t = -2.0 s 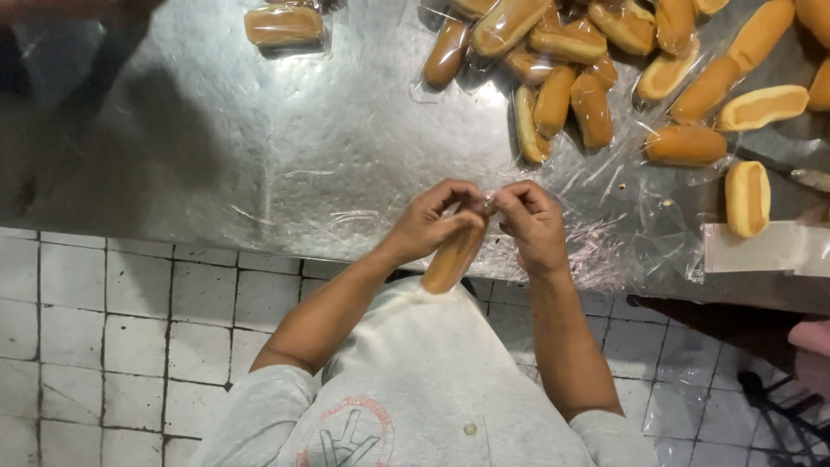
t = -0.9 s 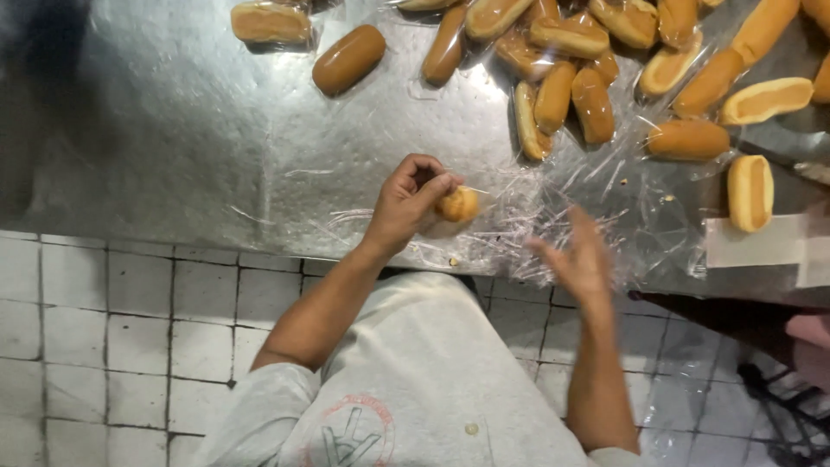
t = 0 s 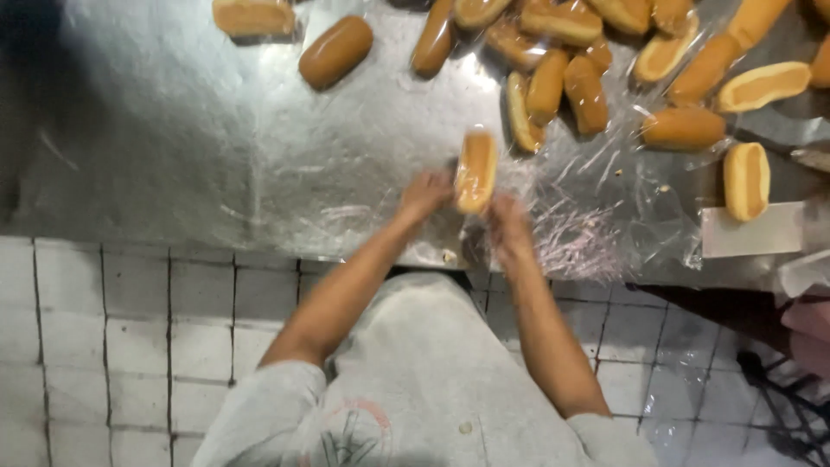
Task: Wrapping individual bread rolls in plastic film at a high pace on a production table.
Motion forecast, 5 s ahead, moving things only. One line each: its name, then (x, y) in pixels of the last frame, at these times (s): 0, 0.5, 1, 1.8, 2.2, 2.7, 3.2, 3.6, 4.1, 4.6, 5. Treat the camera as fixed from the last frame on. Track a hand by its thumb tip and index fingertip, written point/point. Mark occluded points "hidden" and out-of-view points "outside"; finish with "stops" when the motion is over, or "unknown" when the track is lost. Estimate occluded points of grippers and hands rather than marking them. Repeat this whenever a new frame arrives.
plastic-wrapped bread roll: (476, 171) (418, 133) outside outside hidden hidden hidden hidden hidden hidden hidden
plastic-wrapped bread roll: (521, 114) (538, 105) (547, 137) (433, 264) (413, 261) (415, 235) (426, 226) (429, 239) (444, 228) (450, 169) (499, 173)
left hand: (461, 194)/(448, 176) (384, 162)/(375, 146) (441, 195)/(437, 165) (445, 231)/(446, 226) (432, 242)/(433, 235) (428, 234)/(431, 231) (436, 234)/(441, 225) (433, 225)/(432, 219) (443, 172)/(442, 171) (432, 119)/(434, 124) (477, 192)/(474, 155)
right hand: (490, 202)/(497, 201) (539, 143)/(527, 155) (545, 174)/(546, 171) (480, 253)/(473, 245) (429, 249)/(435, 242) (432, 240)/(438, 234) (439, 245)/(446, 236) (493, 253)/(495, 249) (475, 203)/(476, 199) (487, 145)/(487, 147) (518, 176)/(523, 177)

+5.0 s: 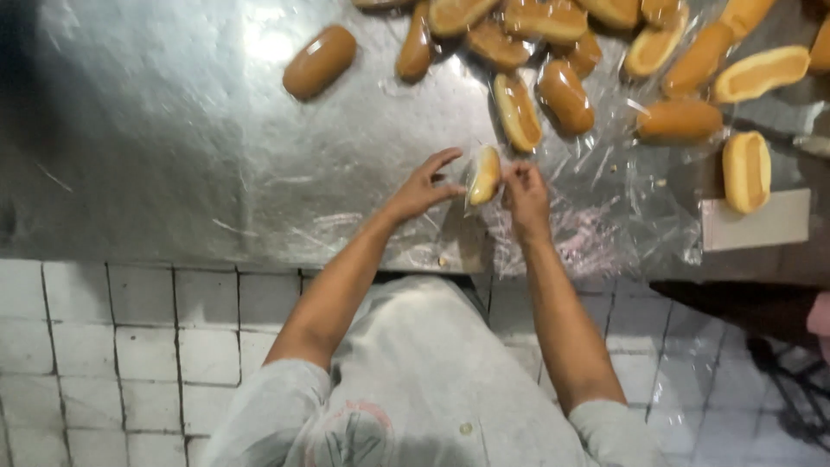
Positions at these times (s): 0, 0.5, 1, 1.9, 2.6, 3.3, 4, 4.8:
plastic-wrapped bread roll: (484, 175) (468, 185) (437, 154) (331, 108) (156, 53) stops
plastic-wrapped bread roll: hidden hidden hidden (458, 73) (426, 202) (414, 251) (427, 242) (463, 235)
left hand: (465, 194)/(461, 155) (449, 166)/(454, 162) (435, 120)/(433, 120) (327, 132)/(312, 127) (428, 193)/(430, 168) (394, 240)/(402, 237) (437, 238)/(434, 237) (441, 212)/(436, 204)
right hand: (507, 175)/(511, 176) (505, 179)/(507, 181) (477, 147)/(481, 144) (492, 125)/(523, 101) (456, 178)/(461, 152) (458, 248)/(453, 244) (442, 243)/(441, 237) (630, 230)/(624, 230)

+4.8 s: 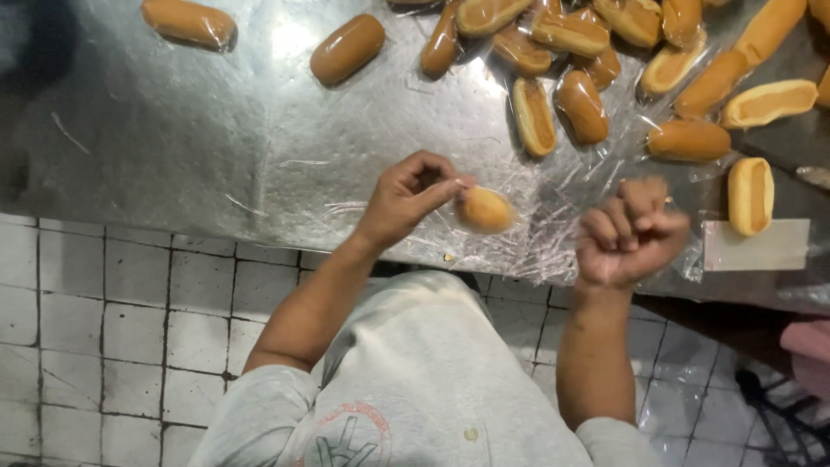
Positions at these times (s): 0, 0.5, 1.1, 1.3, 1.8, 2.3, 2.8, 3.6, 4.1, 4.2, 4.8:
plastic-wrapped bread roll: (484, 209) (456, 156) (470, 150) (456, 195) (322, 57) (355, 97) stops
plastic-wrapped bread roll: (533, 117) (533, 117) (533, 117) (533, 117) (499, 137) (458, 150) (477, 195) (478, 209) (478, 190) (481, 187) (471, 195)
left hand: (463, 186)/(459, 177) (456, 136)/(455, 138) (449, 160)/(438, 146) (452, 211)/(451, 194) (425, 155)/(405, 135) (468, 163)/(466, 133) (469, 198)/(472, 192) (451, 207)/(457, 200) (467, 189)/(468, 185) (463, 182)/(471, 181) (473, 197)/(470, 199)
right hand: (646, 217)/(640, 219) (504, 156)/(501, 154) (492, 178)/(501, 172) (462, 210)/(463, 210) (510, 147)/(510, 146) (512, 171)/(531, 147) (476, 198)/(472, 190) (487, 216)/(480, 209) (510, 215)/(503, 208) (507, 214)/(503, 208) (473, 213)/(478, 204)

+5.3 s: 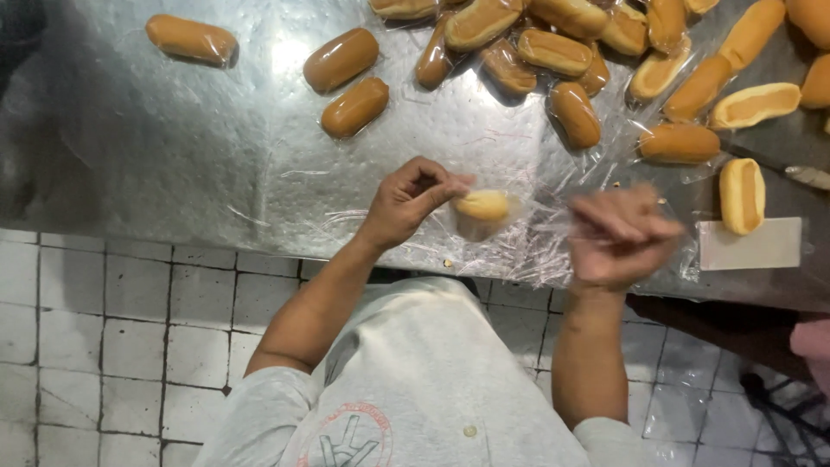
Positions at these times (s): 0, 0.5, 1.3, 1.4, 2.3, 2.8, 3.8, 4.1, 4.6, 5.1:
plastic-wrapped bread roll: (481, 211) (474, 165) (337, 49) (283, 17) stops
plastic-wrapped bread roll: (575, 115) (575, 115) (578, 98) (559, 107) (434, 144) (469, 251) (488, 189) (493, 180) (497, 175) (494, 196)
left hand: (460, 190)/(454, 186) (469, 137)/(462, 139) (361, 128)/(331, 112) (407, 155)/(400, 131) (444, 151)/(448, 135) (462, 245)/(468, 219) (474, 186)/(479, 177) (467, 181)/(466, 171) (489, 171)/(488, 167) (489, 195)/(497, 181)
right hand: (639, 220)/(607, 215) (502, 168)/(510, 162) (571, 139)/(592, 129) (559, 146)/(577, 128) (468, 195)/(472, 196) (481, 230)/(474, 223) (517, 181)/(507, 175) (521, 187)/(512, 184) (538, 194)/(533, 192) (481, 219)/(491, 215)

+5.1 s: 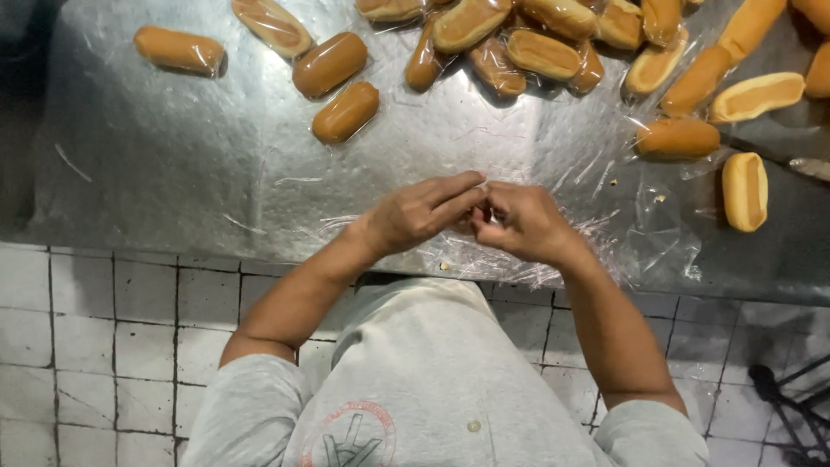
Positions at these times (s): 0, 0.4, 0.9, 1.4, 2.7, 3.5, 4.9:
plastic-wrapped bread roll: (475, 214) (482, 205) (458, 181) (296, 56) outside stops
plastic-wrapped bread roll: (543, 54) (543, 54) (543, 54) (543, 54) (455, 207) (441, 205) (402, 129)
left hand: (474, 209)/(481, 194) (475, 162)/(467, 166) (443, 196)/(435, 183) (279, 121)/(285, 114) (459, 217)/(472, 168) (435, 215)/(438, 205) (366, 142)/(355, 140)
right hand: (470, 230)/(479, 226) (530, 217)/(550, 174) (471, 200)/(475, 198) (598, 351)/(611, 357) (483, 194)/(492, 184) (428, 230)/(438, 223) (472, 122)/(480, 135)

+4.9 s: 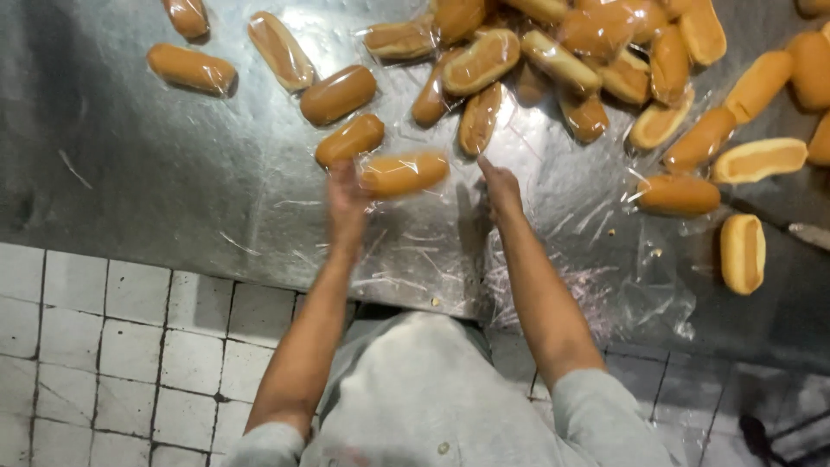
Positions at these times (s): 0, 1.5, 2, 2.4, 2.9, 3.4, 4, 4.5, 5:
plastic-wrapped bread roll: (402, 173) outside outside outside outside outside outside hidden hidden
plastic-wrapped bread roll: (480, 119) (455, 242) (451, 245) (456, 259) (474, 269) (464, 229) (363, 60) (340, 5) (340, 5)
plastic-wrapped bread roll: (560, 62) (560, 62) (560, 62) (560, 62) (560, 62) (560, 62) (556, 59) (452, 225) (442, 280)
left hand: (365, 182)/(355, 176) (425, 258)/(420, 246) (439, 238)/(439, 235) (445, 277)/(453, 271) (476, 237)/(471, 237) (447, 239)/(441, 224) (351, 190)/(346, 184) (464, 232)/(464, 200) (436, 273)/(437, 261)
right hand: (474, 163)/(481, 175) (466, 257)/(472, 248) (482, 263)/(487, 258) (444, 289)/(451, 283) (528, 286)/(535, 243) (471, 251)/(475, 246) (563, 98)/(580, 79) (491, 233)/(504, 195) (465, 273)/(470, 261)

